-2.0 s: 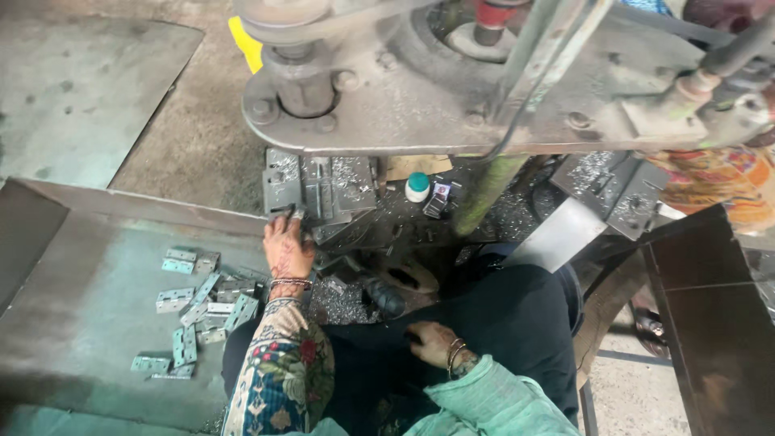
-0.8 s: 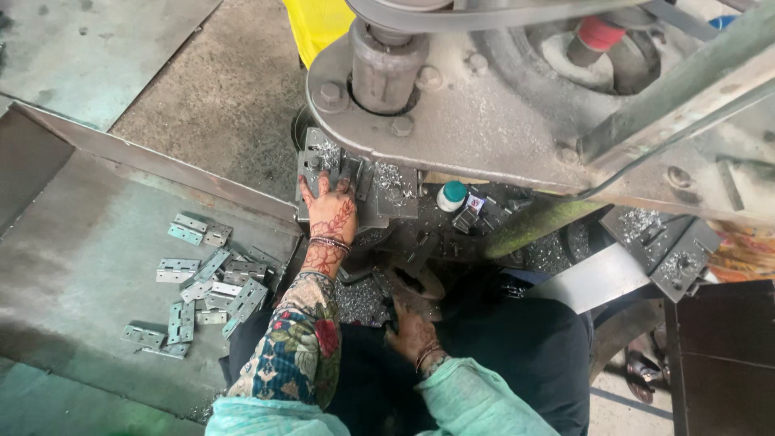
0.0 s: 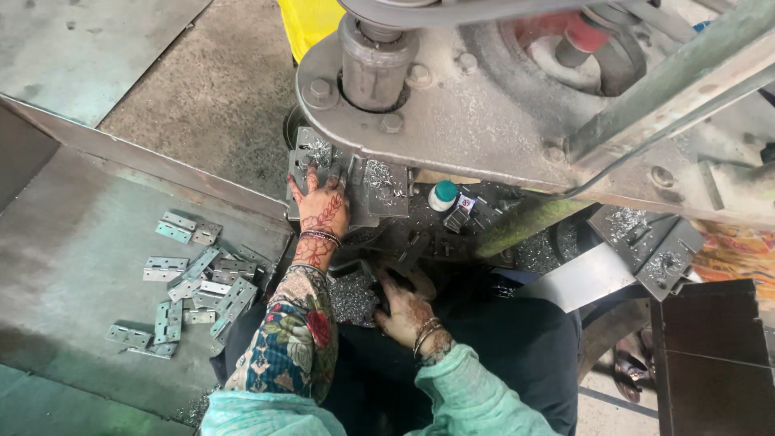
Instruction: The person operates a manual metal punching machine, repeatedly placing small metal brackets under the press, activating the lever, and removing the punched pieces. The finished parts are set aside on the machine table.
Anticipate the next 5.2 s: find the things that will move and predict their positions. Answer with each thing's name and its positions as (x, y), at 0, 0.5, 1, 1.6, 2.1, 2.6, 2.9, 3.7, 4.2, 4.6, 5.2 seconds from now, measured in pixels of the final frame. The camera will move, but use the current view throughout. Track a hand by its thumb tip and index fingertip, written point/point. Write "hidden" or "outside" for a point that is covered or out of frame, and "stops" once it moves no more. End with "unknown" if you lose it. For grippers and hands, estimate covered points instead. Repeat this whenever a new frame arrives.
machine lever with black grip: (381, 298) (383, 321) (383, 301) (397, 315) (397, 315) (397, 315) (384, 302) (387, 302) (390, 316) (384, 323) (380, 298)
small steel hinge: (348, 177) (350, 173) (346, 207) (367, 224) (355, 210) (355, 207) (357, 194) (356, 174) (353, 178) (352, 171) hidden
small steel hinge: (234, 306) (234, 306) (234, 306) (234, 306) (234, 306) (234, 306) (234, 306) (234, 306) (234, 306) (234, 306) (188, 281)
left hand: (342, 199)/(345, 178) (346, 200)/(347, 180) (343, 234)/(343, 218) (346, 231)/(349, 213) (345, 222)/(343, 195) (344, 227)/(348, 206) (350, 209)/(352, 194) (347, 195)/(351, 182) (346, 202)/(350, 180) (348, 197)/(350, 178) (224, 288)/(218, 269)
right hand: (378, 317)/(385, 275) (378, 345)/(389, 304) (377, 316)/(387, 273) (388, 260)/(395, 227) (373, 237)/(360, 208) (377, 268)/(371, 224) (379, 321)/(384, 272) (383, 321)/(388, 276) (384, 326)/(391, 288) (375, 335)/(384, 292) (379, 306)/(379, 276)

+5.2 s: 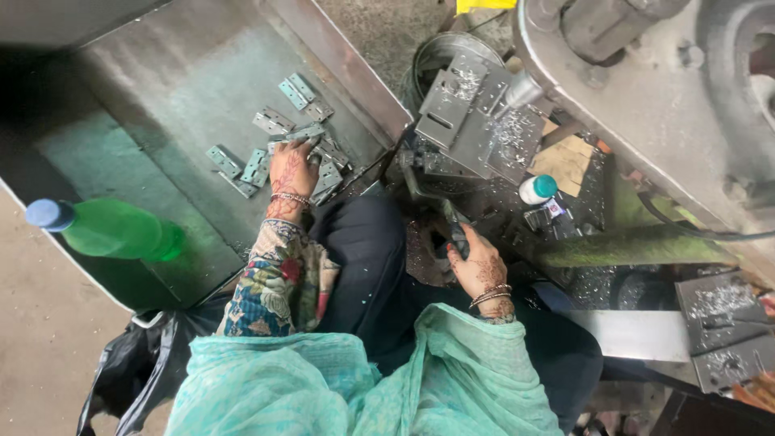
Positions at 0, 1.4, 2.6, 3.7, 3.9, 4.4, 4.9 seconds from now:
machine lever with black grip: (459, 239) (458, 245) (439, 261) (446, 252) (451, 246) (458, 245) (456, 256)
small steel hinge: (300, 137) (478, 156) (475, 116) (484, 109) (470, 131) (464, 152) (490, 145)
left hand: (317, 162)/(319, 142) (454, 171)/(480, 154) (461, 126)/(468, 114) (465, 140)/(474, 119) (451, 164)/(456, 149) (452, 169)/(462, 152) (452, 142)/(467, 123)
right hand: (450, 247)/(462, 221) (445, 249)/(458, 223) (427, 267)/(449, 239) (433, 264)/(455, 236) (440, 256)/(460, 226) (448, 249)/(463, 225) (488, 171)/(503, 158)

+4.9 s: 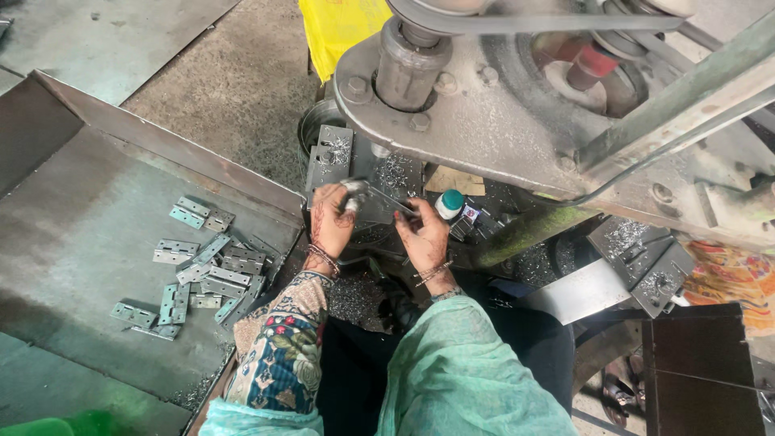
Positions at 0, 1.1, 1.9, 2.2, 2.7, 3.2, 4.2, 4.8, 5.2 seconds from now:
machine lever with black grip: (398, 303) (393, 308) (395, 291) (393, 318) (392, 301) (391, 308) (395, 287) (399, 291) (397, 295)
small steel hinge: (383, 197) (368, 175) (372, 169) (374, 171) (373, 176) hidden hidden hidden hidden
small steel hinge: hidden hidden hidden hidden hidden hidden (256, 274) (255, 257) (362, 193)
left hand: (353, 206)/(358, 186) (364, 197)/(369, 181) (364, 189)/(369, 174) (364, 186)/(371, 168) (370, 191)/(371, 175) (321, 218)/(317, 193) (261, 294)/(253, 270) (258, 271)/(246, 250) (355, 216)/(358, 183)
right hand: (396, 217)/(403, 201) (385, 322)/(396, 284) (390, 308)/(400, 275) (383, 323)/(395, 289) (386, 316)/(394, 282) (386, 317)/(392, 279) (392, 298)/(394, 267) (392, 300)/(395, 271) (388, 304)/(392, 272)

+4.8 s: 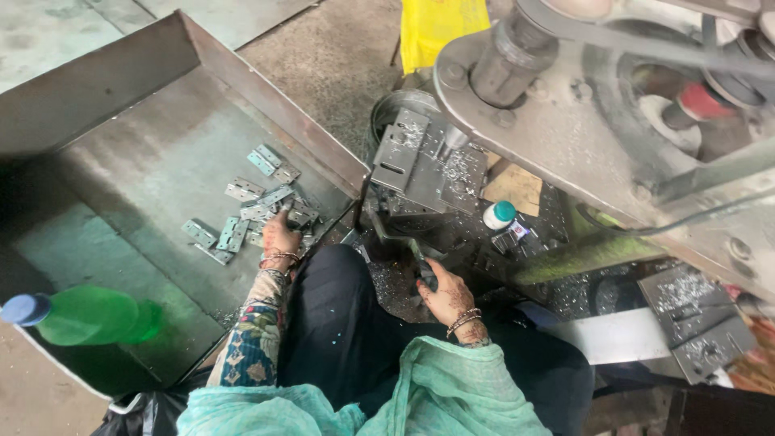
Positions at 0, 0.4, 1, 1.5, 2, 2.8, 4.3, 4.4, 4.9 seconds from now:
machine lever with black grip: (427, 276) (425, 279) (424, 276) (417, 302) (418, 292) (416, 296) (420, 285) (421, 284) (432, 282)
small steel hinge: (298, 217) (414, 176) (426, 170) (428, 173) (432, 164) (428, 162) (427, 157) (423, 161) (428, 191)
left hand: (297, 230)/(291, 208) (401, 197)/(412, 166) (411, 188)/(411, 178) (413, 187)/(418, 168) (419, 174)/(421, 165) (419, 181)/(421, 165) (419, 182)/(423, 165) (416, 189)/(419, 174) (421, 209)/(424, 198)
right hand: (419, 283)/(427, 257) (414, 286)/(425, 257) (413, 291)/(431, 261) (407, 315)/(427, 278) (407, 302)/(426, 271) (405, 312)/(425, 277) (413, 303)/(429, 271) (414, 297)/(429, 267) (424, 293)/(438, 264)

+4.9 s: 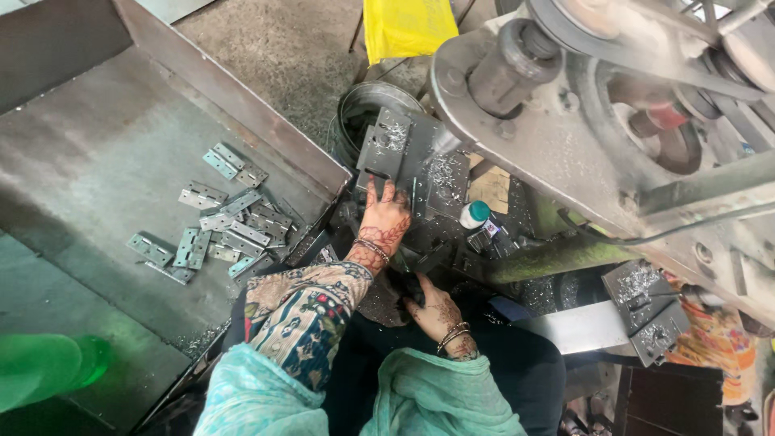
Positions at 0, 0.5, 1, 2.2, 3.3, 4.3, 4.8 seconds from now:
machine lever with black grip: (414, 289) (436, 304) hidden (403, 296) (402, 290) (405, 281) (402, 283)
small steel hinge: (407, 196) (456, 220) (418, 196) (407, 159) (383, 159) hidden hidden
small steel hinge: hidden hidden hidden hidden hidden (223, 207) (398, 192)
left hand: (401, 215)/(402, 203) (439, 219)/(443, 207) (409, 201)/(412, 182) (398, 174)/(403, 164) (381, 185)/(382, 161) (225, 232)/(234, 208) (372, 183)/(380, 156)
right hand: (406, 301)/(416, 269) (454, 248)/(465, 227) (428, 233)/(429, 211) (396, 311)/(409, 277) (396, 302)/(405, 270) (396, 289)/(403, 262) (395, 292)/(401, 263)

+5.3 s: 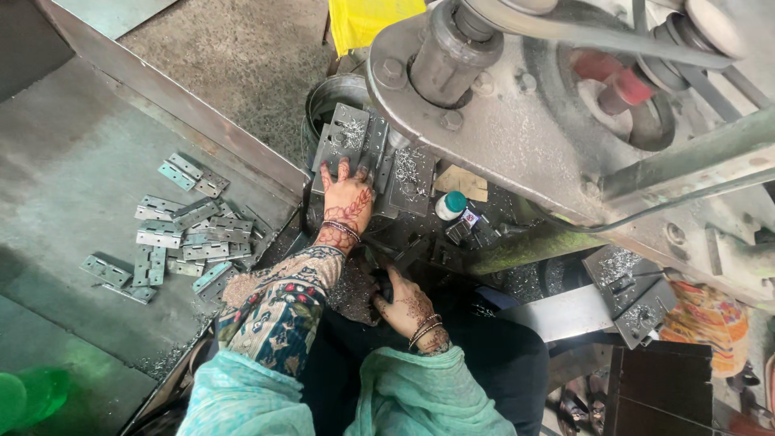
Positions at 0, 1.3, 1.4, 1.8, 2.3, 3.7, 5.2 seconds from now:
machine lever with black grip: (384, 286) (381, 311) (379, 303) (383, 299) (381, 301) (393, 316) (385, 296)
small steel hinge: (379, 173) (379, 160) (377, 153) (378, 153) (379, 154) (377, 193) (377, 171)
left hand: (369, 190)/(372, 174) (373, 179)/(376, 165) (372, 179)/(378, 165) (373, 177)/(377, 158) (373, 183)/(375, 165) (364, 209)/(370, 184) (368, 197)/(369, 181)
right hand: (377, 298)/(390, 265) (370, 317)/(383, 281) (369, 318)/(383, 284) (376, 314)/(387, 279) (372, 315)/(384, 278) (388, 232)/(390, 206) (376, 309)/(389, 274)

